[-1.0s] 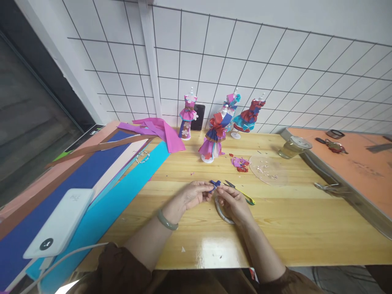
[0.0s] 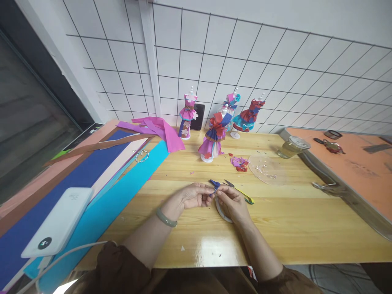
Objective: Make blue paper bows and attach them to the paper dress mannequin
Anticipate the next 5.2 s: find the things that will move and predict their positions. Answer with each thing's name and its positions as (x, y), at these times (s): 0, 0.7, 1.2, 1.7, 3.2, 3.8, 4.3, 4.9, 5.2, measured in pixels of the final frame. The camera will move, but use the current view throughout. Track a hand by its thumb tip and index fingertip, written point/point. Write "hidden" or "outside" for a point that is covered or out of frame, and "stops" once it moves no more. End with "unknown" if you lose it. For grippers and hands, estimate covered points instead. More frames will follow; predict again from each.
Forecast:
yellow and black thread snips: (239, 192) (239, 192) (239, 192) (239, 192) (239, 192) (239, 192) (240, 192) (230, 196) (227, 196)
left hand: (214, 192)/(216, 193) (213, 195)/(214, 197) (212, 191)/(213, 196) (216, 190)/(220, 186) (214, 186)/(216, 188) (211, 182)/(212, 184) (210, 182)/(211, 184) (215, 188)/(214, 189) (217, 192)/(217, 193)
right hand: (219, 193)/(217, 191) (217, 197)/(213, 193) (218, 194)/(216, 194) (219, 190)/(217, 192) (217, 192)/(216, 182) (217, 195)/(219, 180) (242, 195)/(237, 190) (232, 200)/(229, 201) (230, 200)/(228, 202)

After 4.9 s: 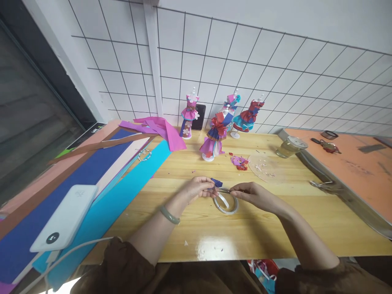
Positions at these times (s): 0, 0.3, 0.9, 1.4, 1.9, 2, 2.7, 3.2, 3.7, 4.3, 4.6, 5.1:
blue pleated paper bow: (215, 186) (217, 188) (219, 191) (219, 191) (212, 182) (212, 181) (212, 177) (213, 177) (215, 177) (213, 179) stops
white tape roll: (226, 201) (226, 201) (226, 201) (226, 201) (226, 201) (226, 201) (260, 214) (264, 204) stops
yellow and black thread snips: (232, 192) (229, 192) (230, 191) (229, 192) (238, 193) (240, 194) (266, 202) (242, 186) (237, 183) (243, 185) stops
left hand: (217, 185)/(216, 186) (219, 189)/(219, 190) (220, 191)/(219, 192) (219, 191)/(218, 193) (215, 183)/(212, 184) (214, 183)/(212, 185) (211, 178)/(210, 180) (211, 178)/(211, 181) (212, 179)/(215, 180) (213, 180)/(217, 179) (215, 182)/(214, 175) (212, 180)/(211, 172)
right hand: (234, 196)/(230, 198) (231, 196)/(230, 198) (231, 196)/(231, 200) (229, 195)/(229, 201) (233, 197)/(235, 193) (233, 197)/(234, 196) (262, 205)/(261, 202) (239, 189)/(240, 185) (228, 182)/(224, 172) (218, 181)/(214, 179) stops

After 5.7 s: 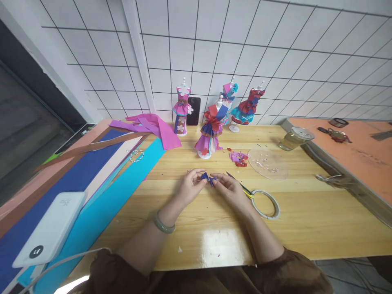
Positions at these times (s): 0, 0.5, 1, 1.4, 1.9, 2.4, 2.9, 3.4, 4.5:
right hand: (215, 182)/(210, 176) (214, 181)/(212, 178) (215, 180)/(213, 181) (215, 179)/(212, 178) (212, 183)/(210, 181) (212, 183)/(211, 180) (214, 181)/(212, 180) (215, 180)/(214, 179) (213, 183)/(210, 184)

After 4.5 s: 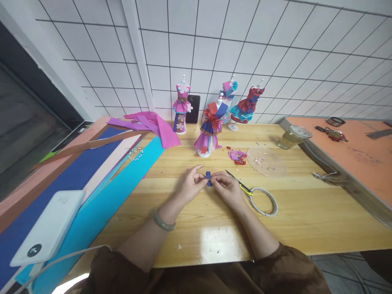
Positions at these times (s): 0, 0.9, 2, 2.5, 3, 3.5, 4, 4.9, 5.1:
right hand: (213, 181)/(210, 182) (215, 178)/(210, 179) (216, 175)/(213, 177) (211, 181)/(210, 171) stops

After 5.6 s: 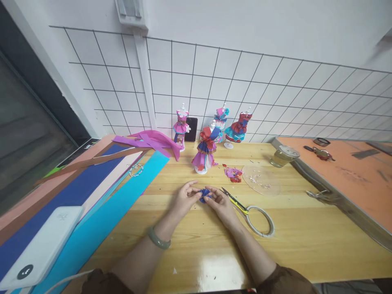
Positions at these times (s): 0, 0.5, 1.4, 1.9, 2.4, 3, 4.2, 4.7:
blue pleated paper bow: (205, 194) (205, 195) (207, 194) (208, 191) (212, 176) (201, 155) stops
left hand: (202, 193)/(199, 182) (197, 186)/(195, 179) (196, 186)/(194, 179) (195, 185)/(190, 175) (198, 162)/(194, 152) (203, 158)/(201, 149) stops
right hand: (207, 198)/(206, 188) (208, 197)/(204, 192) (209, 197)/(207, 192) (212, 194)/(211, 191) (215, 178)/(216, 173) (206, 159)/(212, 156) stops

